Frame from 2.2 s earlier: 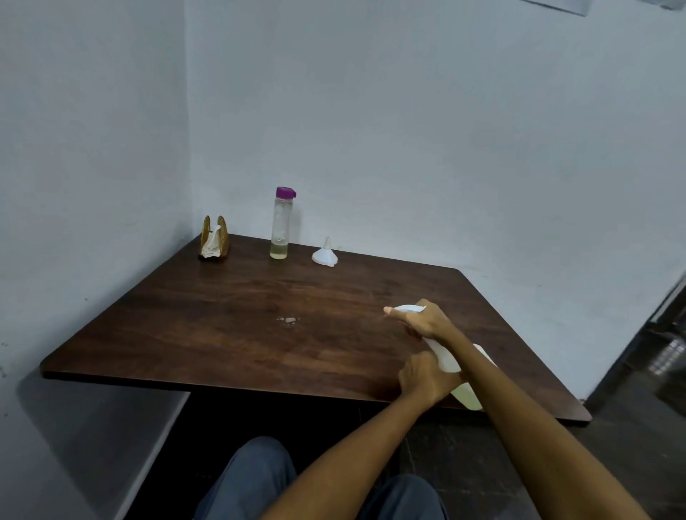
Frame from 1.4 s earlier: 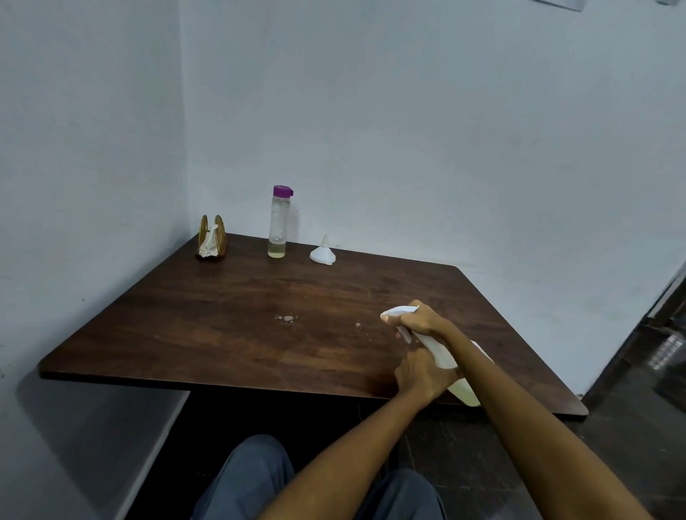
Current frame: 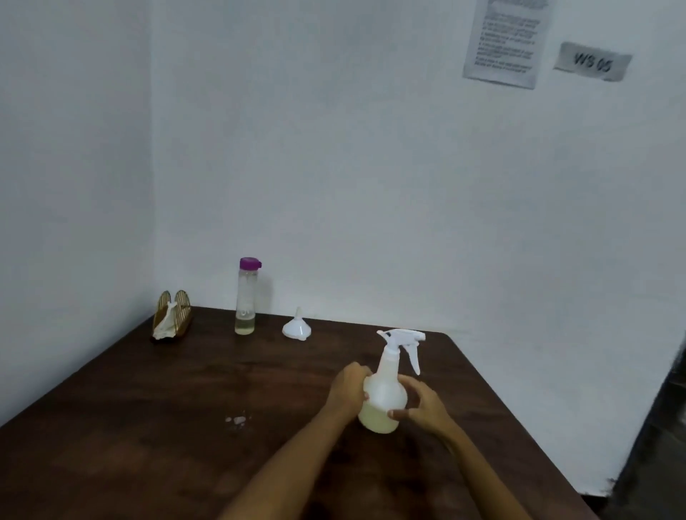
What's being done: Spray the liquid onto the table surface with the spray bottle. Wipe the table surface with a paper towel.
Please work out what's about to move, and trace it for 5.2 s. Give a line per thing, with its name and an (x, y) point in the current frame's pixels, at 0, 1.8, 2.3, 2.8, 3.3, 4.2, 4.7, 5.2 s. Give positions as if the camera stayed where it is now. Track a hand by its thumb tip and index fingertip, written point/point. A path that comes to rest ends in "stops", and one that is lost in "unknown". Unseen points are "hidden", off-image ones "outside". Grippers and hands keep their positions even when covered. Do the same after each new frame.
white spray bottle with yellow liquid: (386, 388) (368, 315) stops
white paper towel: (167, 322) (167, 322) (167, 322) (162, 319) (286, 354) (323, 416) (203, 414) (372, 407)
left hand: (370, 391)/(373, 379) (178, 382)/(166, 362) unknown
right hand: (389, 417)/(396, 382) (262, 334)/(270, 337) (174, 323)/(167, 308) (164, 303)/(159, 297) (278, 335)/(283, 337) (292, 419)/(295, 416) (179, 431)/(181, 427) (359, 402)/(362, 412)

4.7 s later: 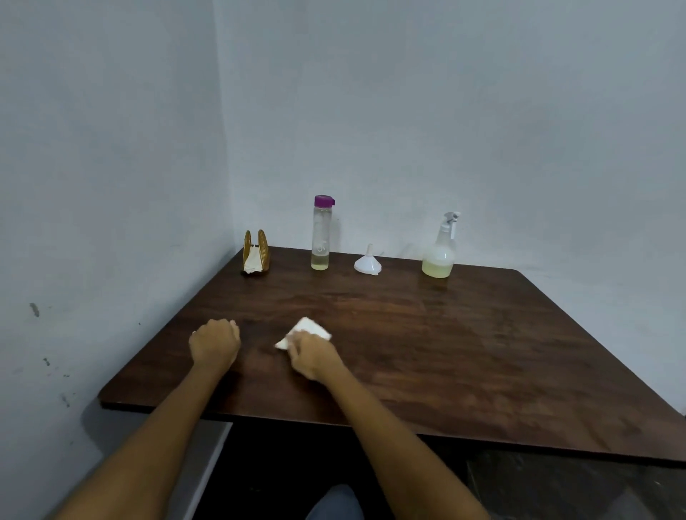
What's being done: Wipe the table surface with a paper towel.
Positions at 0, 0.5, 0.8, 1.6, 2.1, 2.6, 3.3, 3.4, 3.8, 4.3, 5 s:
white paper towel: (304, 332) (452, 332) (424, 313) (424, 310) (396, 299) (336, 316) (356, 337) (294, 342) (384, 346) (460, 374) (472, 383)
left hand: (230, 321)/(223, 345) (239, 308)/(223, 316) (240, 296)/(222, 303) (248, 303)/(221, 312) (253, 302)/(232, 320) (229, 304)/(219, 328) (221, 318)/(188, 309) (216, 319)/(185, 310) (253, 327)/(227, 312) (248, 339)/(220, 320) (264, 347)/(239, 332)
right hand: (294, 343)/(292, 341) (445, 326)/(445, 336) (403, 309)/(407, 317) (413, 312)/(411, 314) (376, 299)/(379, 304) (326, 326)/(324, 321) (328, 344)/(337, 352) (268, 358)/(280, 361) (360, 355)/(369, 356) (418, 366)/(426, 378) (450, 389)/(455, 385)

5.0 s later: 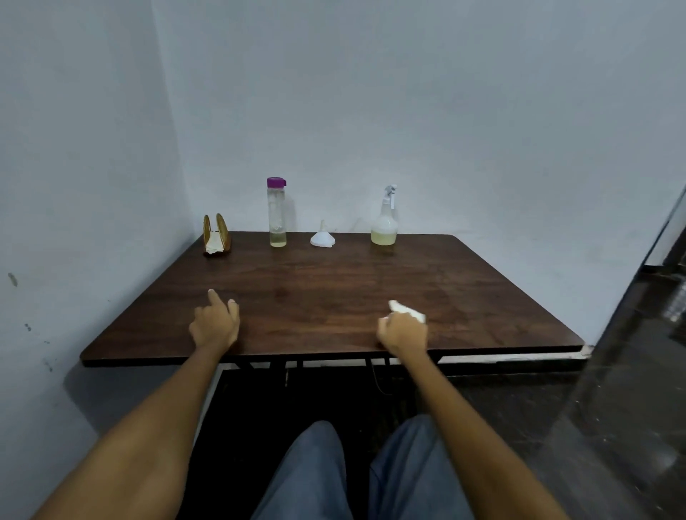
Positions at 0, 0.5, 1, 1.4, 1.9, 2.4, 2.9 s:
white paper towel: (405, 313) (294, 329) (422, 320) (338, 334) (413, 335) (576, 463) outside
left hand: (230, 301)/(207, 293) (202, 305)/(182, 308) (233, 300)/(211, 301) (260, 306)/(243, 298) (365, 304)/(362, 304) (552, 456)/(543, 433) outside
right hand: (387, 317)/(393, 317) (263, 354)/(278, 355) (403, 328)/(407, 337) (300, 371)/(320, 364) (420, 348)/(406, 334) (584, 468)/(577, 473) outside

